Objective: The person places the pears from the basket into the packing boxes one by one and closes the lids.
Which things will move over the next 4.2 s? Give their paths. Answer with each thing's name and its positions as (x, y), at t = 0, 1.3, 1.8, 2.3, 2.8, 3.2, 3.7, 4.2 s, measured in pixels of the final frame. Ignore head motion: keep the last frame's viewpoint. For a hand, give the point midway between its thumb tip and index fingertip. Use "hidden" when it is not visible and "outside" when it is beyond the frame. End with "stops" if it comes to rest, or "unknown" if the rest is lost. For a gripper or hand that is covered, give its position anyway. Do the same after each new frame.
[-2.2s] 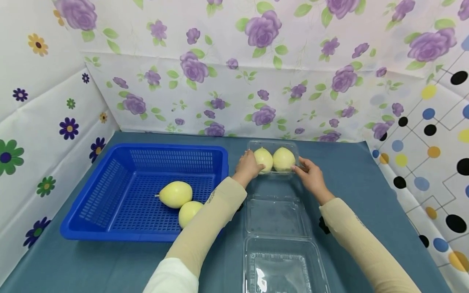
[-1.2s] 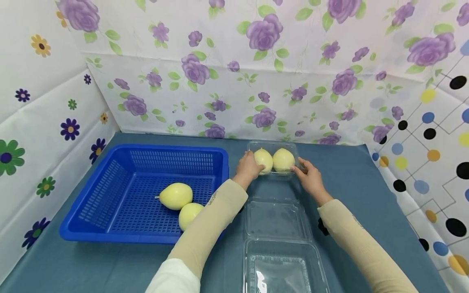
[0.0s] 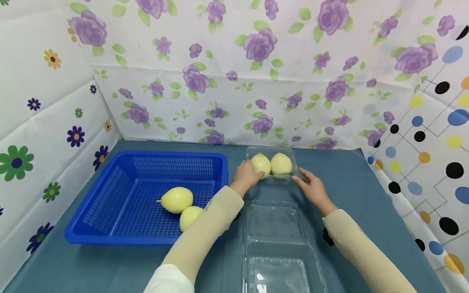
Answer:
left hand: (253, 165) (257, 178) (260, 185) (260, 195) (258, 206) (259, 218) (249, 243) (247, 261)
right hand: (292, 171) (297, 182) (295, 188) (297, 197) (300, 208) (303, 218) (306, 229) (308, 239)

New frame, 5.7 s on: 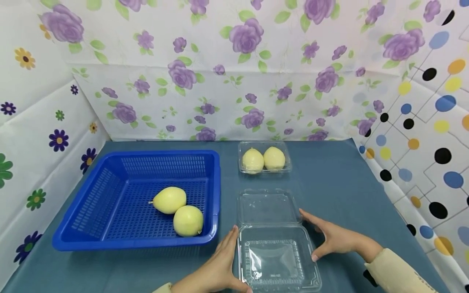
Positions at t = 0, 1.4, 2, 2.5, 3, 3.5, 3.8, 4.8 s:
open clear plastic clamshell box: (273, 239) (278, 231) stops

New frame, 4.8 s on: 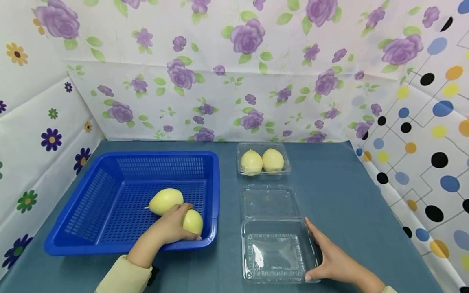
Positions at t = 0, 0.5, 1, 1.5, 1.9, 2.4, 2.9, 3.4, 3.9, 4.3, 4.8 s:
yellow pear: (189, 223) (189, 222) (189, 222) (189, 222) (190, 222) (190, 220) (191, 219) (190, 219) (189, 216) (189, 213) (191, 208)
left hand: (195, 220) (196, 220) (195, 220) (195, 221) (195, 221) (195, 219) (194, 217) (194, 216) (192, 212) (192, 208) (192, 203)

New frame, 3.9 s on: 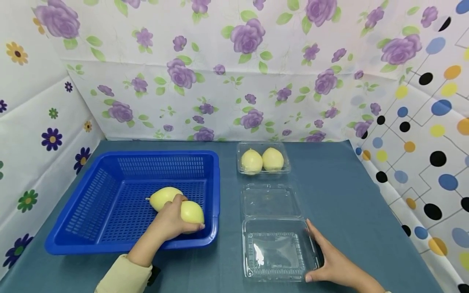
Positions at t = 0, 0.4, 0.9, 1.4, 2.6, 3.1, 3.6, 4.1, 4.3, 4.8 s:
yellow pear: (190, 215) (190, 212) (191, 207) (191, 206) (194, 204) (199, 203) (202, 203) (205, 204) (208, 205) (221, 211)
left hand: (193, 211) (193, 208) (193, 202) (191, 202) (195, 201) (199, 200) (203, 200) (206, 202) (210, 202) (222, 208)

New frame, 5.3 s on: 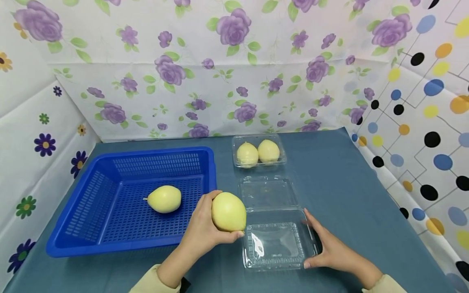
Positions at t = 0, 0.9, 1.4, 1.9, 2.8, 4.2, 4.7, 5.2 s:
yellow pear: (228, 212) (245, 227) (252, 232) (256, 236) (263, 239) stops
left hand: (229, 211) (246, 225) (254, 230) (257, 234) (264, 238) (266, 236) stops

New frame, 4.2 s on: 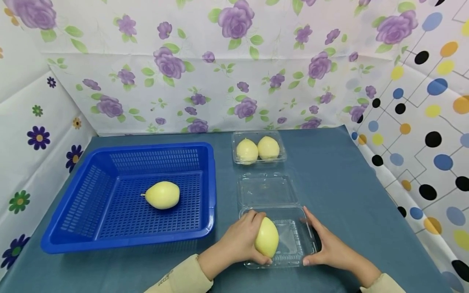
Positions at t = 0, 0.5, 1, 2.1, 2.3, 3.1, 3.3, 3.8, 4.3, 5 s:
left hand: (265, 234) (266, 232) (267, 232) (266, 230) (267, 227) (266, 225) (267, 228) (265, 231) (251, 227) (219, 208)

